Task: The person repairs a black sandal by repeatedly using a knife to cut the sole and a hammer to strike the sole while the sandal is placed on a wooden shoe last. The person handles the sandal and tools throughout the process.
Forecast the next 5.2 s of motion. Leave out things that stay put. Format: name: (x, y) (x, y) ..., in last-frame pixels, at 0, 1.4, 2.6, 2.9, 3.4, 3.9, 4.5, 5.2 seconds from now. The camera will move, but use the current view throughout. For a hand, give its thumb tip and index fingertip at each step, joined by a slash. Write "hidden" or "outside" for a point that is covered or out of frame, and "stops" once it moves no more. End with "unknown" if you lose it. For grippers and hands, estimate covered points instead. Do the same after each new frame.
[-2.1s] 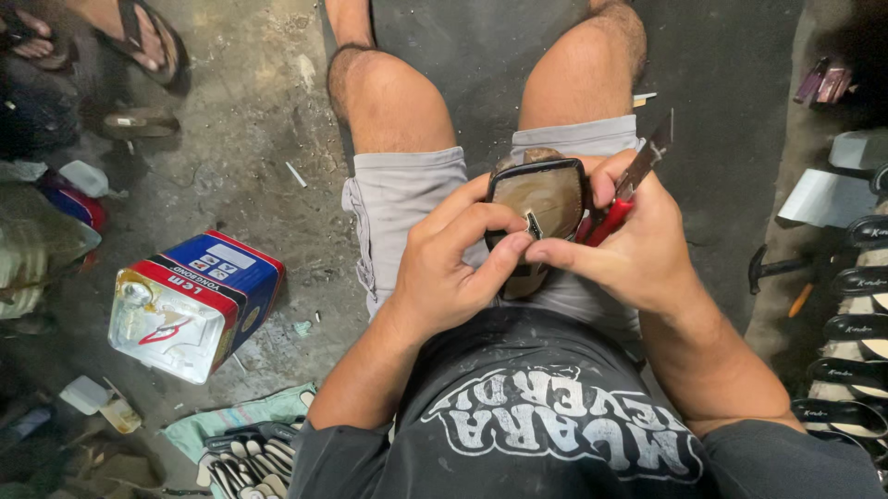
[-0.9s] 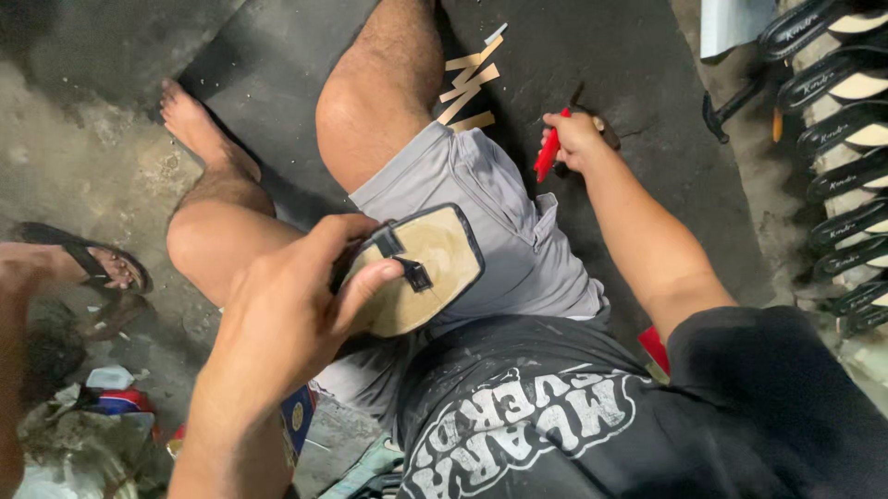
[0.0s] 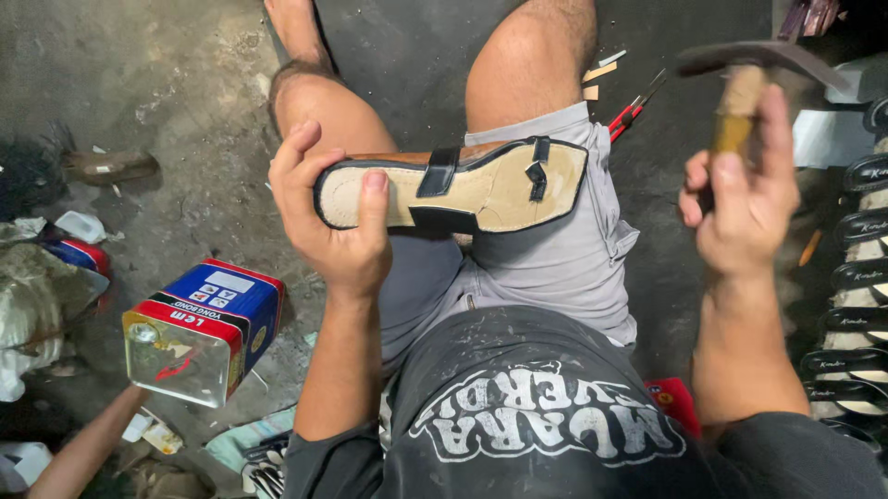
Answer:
wooden-handled hammer: (740, 108) (557, 236) (618, 164) (697, 93) hidden hidden hidden hidden
black sandal: (451, 189) (438, 210) (428, 198) (373, 187) (364, 206) (389, 186) (444, 161) (398, 188)
wooden shoe last: (402, 158) (403, 175) (420, 167) (373, 152) (349, 182) (365, 164) (413, 132) hidden
small beige strip: hidden hidden hidden hidden hidden hidden (608, 77) (439, 184)
left hand: (374, 174)/(339, 157) (371, 185)/(335, 171) (342, 176)/(312, 168) (277, 194)/(251, 190) (267, 174)/(255, 170) (294, 164)/(281, 171) (381, 167)/(345, 137) (397, 185)/(338, 159)
right hand: (720, 180)/(748, 144) (533, 274)/(516, 216) (621, 213)/(627, 163) (676, 119)/(697, 73) unknown

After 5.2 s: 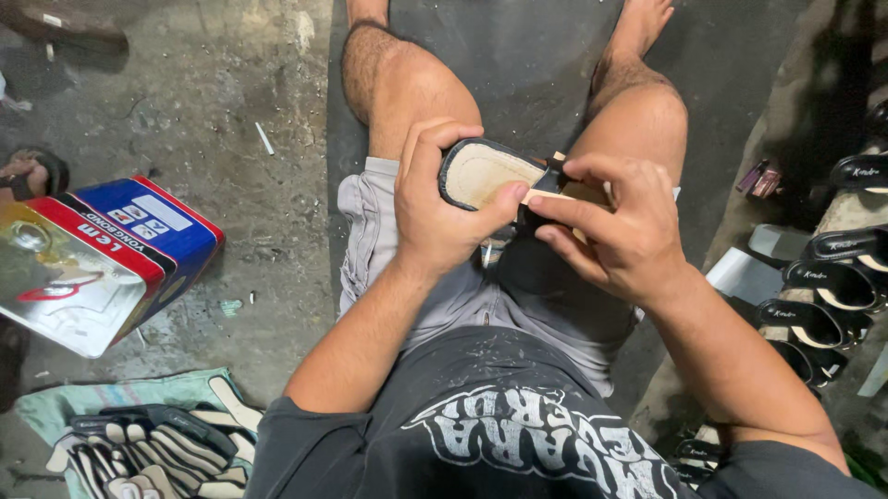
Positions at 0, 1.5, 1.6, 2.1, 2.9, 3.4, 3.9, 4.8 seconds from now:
black sandal: (520, 187) (333, 168) (325, 157) (567, 134) hidden hidden hidden hidden
black sandal: hidden hidden hidden hidden hidden hidden (619, 224) (548, 186)
wooden shoe last: hidden (534, 249) (537, 272) (556, 304) (556, 304) (556, 304) (556, 304) (542, 233)
left hand: (515, 183)/(471, 132) (182, 165)/(281, 81) (137, 151)/(229, 61) (365, 92)/(436, 55) (370, 123)/(371, 104) (470, 125)/(466, 101) (619, 242)/(726, 222) (424, 208)/(478, 125)
right hand: (548, 227)/(543, 203) (584, 311)/(592, 265) (593, 326)/(589, 277) (632, 263)/(602, 221) (828, 190)/(827, 190) (766, 167)/(770, 166) (695, 326)/(731, 285) (566, 299)/(594, 245)

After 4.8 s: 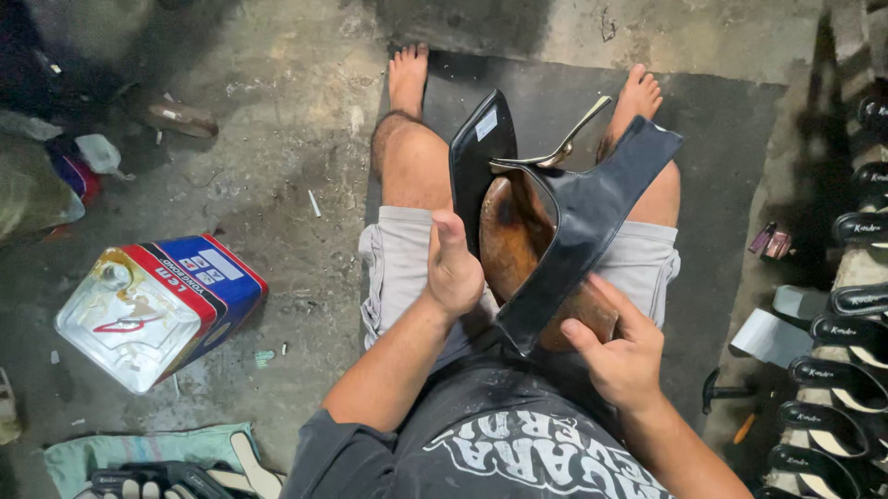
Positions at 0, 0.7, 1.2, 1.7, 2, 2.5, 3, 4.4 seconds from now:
black sandal: (534, 208) (535, 244) (529, 316) (537, 320) (534, 324) (514, 334) (525, 330) (559, 327)
wooden shoe last: (541, 263) (549, 257) (545, 327) (551, 317) (556, 315) (554, 316) (564, 312) (560, 326)
left hand: (440, 216)/(483, 170) (483, 232)/(502, 240) (531, 290)/(571, 303) (557, 281)/(547, 252) (553, 285)/(546, 253) (544, 289)/(536, 265) (565, 293)/(556, 260) (563, 311)/(565, 247)
right hand: (565, 322)/(588, 275) (577, 320)/(589, 289) (609, 251)/(607, 226) (613, 265)/(631, 236) (623, 300)/(629, 283) (598, 286)/(593, 279) (604, 279)/(582, 275) (619, 388)/(569, 335)

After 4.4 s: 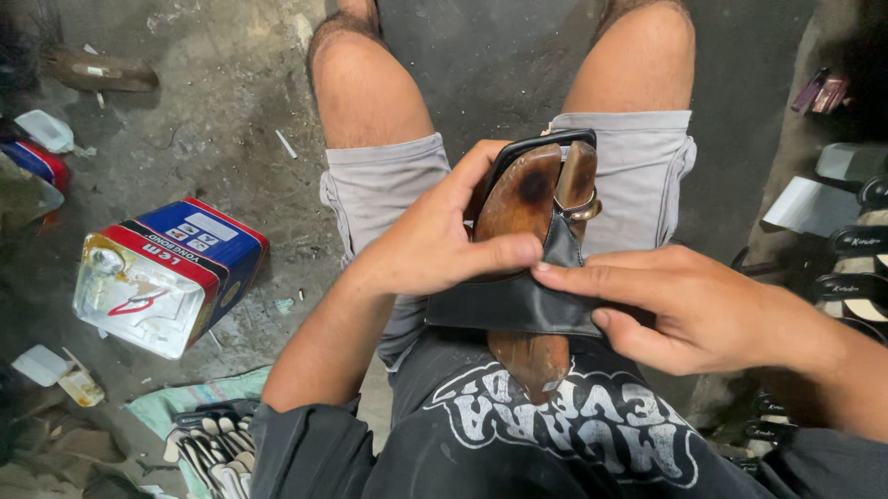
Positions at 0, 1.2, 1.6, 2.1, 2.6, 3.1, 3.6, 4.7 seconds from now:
black sandal: (534, 263) (611, 239) (614, 256) (666, 309) (633, 295) (497, 258) (482, 261) (502, 206)
wooden shoe last: (534, 263) (632, 243) (631, 254) (684, 349) (648, 305) (495, 253) (477, 260) (494, 307)
left hand: (534, 249)/(535, 159) (522, 259)/(504, 273) (537, 279)/(520, 285) (547, 349)/(619, 329) (526, 297)/(577, 279) (484, 301)/(480, 203) (445, 296)/(476, 217) (517, 261)/(474, 183)
right hand: (610, 321)/(546, 272) (632, 240)/(610, 217) (633, 235)/(607, 226) (658, 285)/(643, 301) (636, 268)/(625, 284) (555, 291)/(570, 287) (544, 275)/(551, 276) (534, 268)/(534, 243)

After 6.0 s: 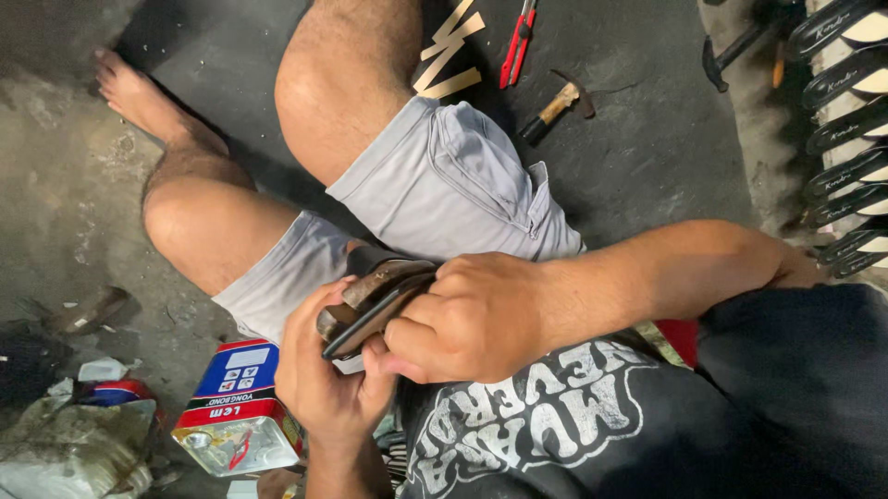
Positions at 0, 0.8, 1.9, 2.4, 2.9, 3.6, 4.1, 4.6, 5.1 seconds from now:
red utility knife: (519, 42) (529, 43) (324, 298) (399, 318) (397, 316) (397, 319) (416, 254) (451, 222) (546, 81)
black sandal: (377, 302) (333, 246) (346, 300) (331, 312) (335, 307) (340, 315) (388, 297) (398, 271) (402, 325)
wooden shoe last: (364, 288) (275, 172) (272, 282) (270, 277) (276, 273) (284, 270) (347, 247) (366, 194) (333, 242)
left hand: (368, 324)/(327, 287) (305, 240)/(301, 239) (347, 330)/(328, 326) (342, 321)/(325, 314) (355, 327)/(334, 317) (346, 331)/(336, 322) (373, 342)/(361, 329) (382, 276)/(348, 282) (383, 307)/(366, 258)
right hand: (403, 367)/(433, 336) (512, 44)/(523, 44) (379, 286)/(384, 281) (444, 303)/(433, 263) (440, 308)/(438, 269) (449, 316)/(443, 304) (416, 276)/(437, 222) (415, 247)/(445, 206) (532, 49)/(538, 61)

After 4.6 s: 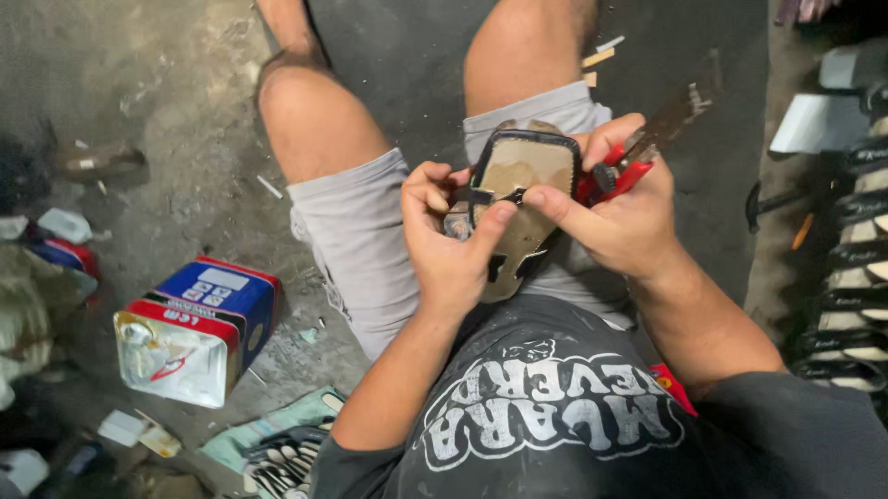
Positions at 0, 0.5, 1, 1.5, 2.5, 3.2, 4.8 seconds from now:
red utility knife: (641, 150) (631, 145) (632, 113) stops
wooden-handled hammer: hidden (665, 171) (645, 174) (867, 249) (599, 219) (577, 279) (663, 176)
black sandal: (516, 208) (504, 255) (466, 212) (448, 162) (451, 178) (451, 181) (423, 186)
wooden shoe last: (527, 128) (473, 160) (424, 189) (414, 133) (401, 153) (431, 146) (434, 142)
left hand: (504, 205)/(464, 202) (498, 229)/(495, 185) (398, 222)/(337, 162) (342, 141)/(330, 145) (355, 150)/(340, 137) (370, 170)/(346, 154) (323, 201)/(297, 179)
right hand: (540, 194)/(589, 165) (628, 117)/(626, 129) (601, 162)/(617, 157) (788, 248)/(778, 208) (611, 270)/(628, 218) (552, 276)/(532, 220) (649, 166)/(649, 152)

